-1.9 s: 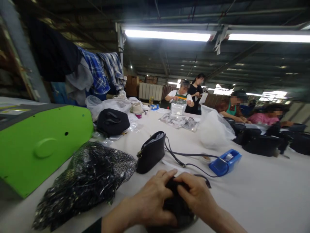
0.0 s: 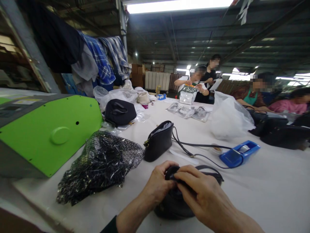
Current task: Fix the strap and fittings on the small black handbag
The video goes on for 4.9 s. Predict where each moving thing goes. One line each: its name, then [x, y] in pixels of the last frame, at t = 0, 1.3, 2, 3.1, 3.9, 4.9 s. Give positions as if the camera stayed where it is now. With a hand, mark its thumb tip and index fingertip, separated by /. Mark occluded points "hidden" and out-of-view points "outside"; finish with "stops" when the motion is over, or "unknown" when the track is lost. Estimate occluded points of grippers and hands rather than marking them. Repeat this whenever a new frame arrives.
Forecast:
small black handbag with gold fittings: [177, 199] [176, 198] [182, 197] [186, 195] stops
left hand: [178, 187]/[181, 168] [171, 186]/[178, 164] [181, 194]/[177, 167] [180, 193]/[178, 169] [181, 196]/[178, 170] [181, 196]/[178, 172]
right hand: [184, 183]/[173, 179] [180, 182]/[173, 183] [184, 172]/[185, 174] [206, 175]/[207, 176] [199, 169]/[206, 178] [199, 170]/[203, 178]

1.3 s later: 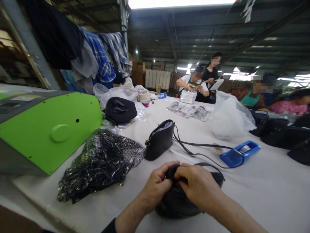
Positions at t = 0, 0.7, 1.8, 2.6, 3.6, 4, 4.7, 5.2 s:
small black handbag with gold fittings: [178, 197] [184, 197] [188, 195] [188, 195] [188, 195] [189, 195] [188, 196] [186, 196]
left hand: [173, 186]/[180, 163] [184, 194]/[180, 166] [182, 192]/[180, 168] [183, 195]/[180, 170] [183, 195]/[181, 171] [183, 195]/[180, 170] [184, 196]/[181, 171] [182, 198]/[182, 175]
right hand: [182, 181]/[175, 182] [187, 172]/[187, 174] [208, 174]/[210, 176] [202, 169]/[209, 177] [202, 170]/[206, 178] [199, 172]/[197, 177] [204, 169]/[209, 175] [201, 177]/[200, 179]

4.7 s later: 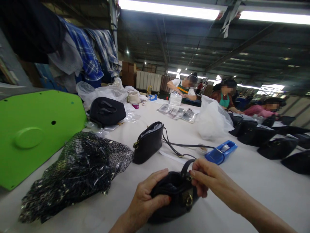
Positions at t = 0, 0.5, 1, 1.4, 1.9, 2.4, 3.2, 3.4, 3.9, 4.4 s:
left hand: [170, 198]/[168, 173] [169, 200]/[169, 177] [172, 200]/[174, 178] [173, 200]/[174, 177] [174, 203]/[175, 177] [172, 199]/[175, 175] [170, 195]/[171, 174] [171, 197]/[172, 175] [173, 208]/[173, 180] [177, 202]/[177, 179]
right hand: [189, 169]/[194, 174] [186, 177]/[186, 179] [184, 181]/[182, 187] [183, 184]/[178, 185] [176, 185]/[177, 177] [178, 184]/[171, 178] [188, 191]/[187, 190] [191, 186]/[193, 190] [188, 187]/[187, 191] [180, 185]/[180, 188]

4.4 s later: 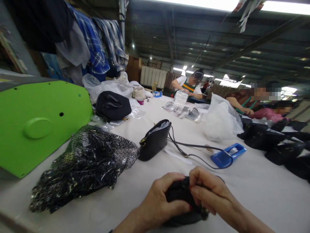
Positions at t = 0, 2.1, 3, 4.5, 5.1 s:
small black handbag with gold fittings: [183, 202] [192, 189] [182, 203] [179, 202] [182, 204]
right hand: [193, 189]/[194, 192] [191, 189]/[192, 188] [195, 181]/[196, 185] [193, 182]/[195, 185] [192, 187]/[191, 193]

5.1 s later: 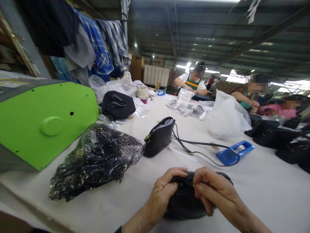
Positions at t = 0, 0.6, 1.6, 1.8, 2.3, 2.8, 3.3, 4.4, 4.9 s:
small black handbag with gold fittings: [186, 197] [190, 199] [188, 200] [190, 201] [186, 201] [189, 202] [192, 201] stops
left hand: [177, 186]/[187, 178] [196, 206]/[190, 178] [189, 198]/[190, 179] [190, 197]/[190, 179] [180, 190]/[188, 175] [190, 190]/[184, 176] [189, 200]/[189, 174] [192, 200]/[188, 178] [192, 199]/[189, 180]
right hand: [196, 182]/[195, 188] [197, 184]/[193, 187] [187, 180]/[194, 188] [186, 182]/[193, 189] [185, 178]/[194, 187] [182, 180]/[189, 189] [183, 176]/[189, 185] [200, 186]/[204, 196] [190, 190]/[196, 197]

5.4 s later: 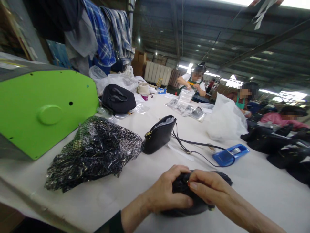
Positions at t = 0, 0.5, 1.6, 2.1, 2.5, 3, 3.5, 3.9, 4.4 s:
small black handbag with gold fittings: [191, 195] [189, 195] [197, 193] [195, 194] stops
left hand: [192, 205]/[192, 174] [179, 192]/[185, 174] [201, 205]/[194, 177] [204, 197]/[197, 174] [205, 198]/[199, 178] [202, 195]/[196, 175] [204, 200]/[198, 178] [205, 198]/[195, 174] [206, 201]/[199, 177]
right hand: [188, 182]/[197, 193] [190, 184]/[198, 195] [203, 182]/[206, 191] [203, 185]/[210, 189] [200, 190]/[211, 190] [199, 186]/[207, 196] [201, 184]/[213, 191] [199, 185]/[211, 193] [201, 181]/[211, 185]

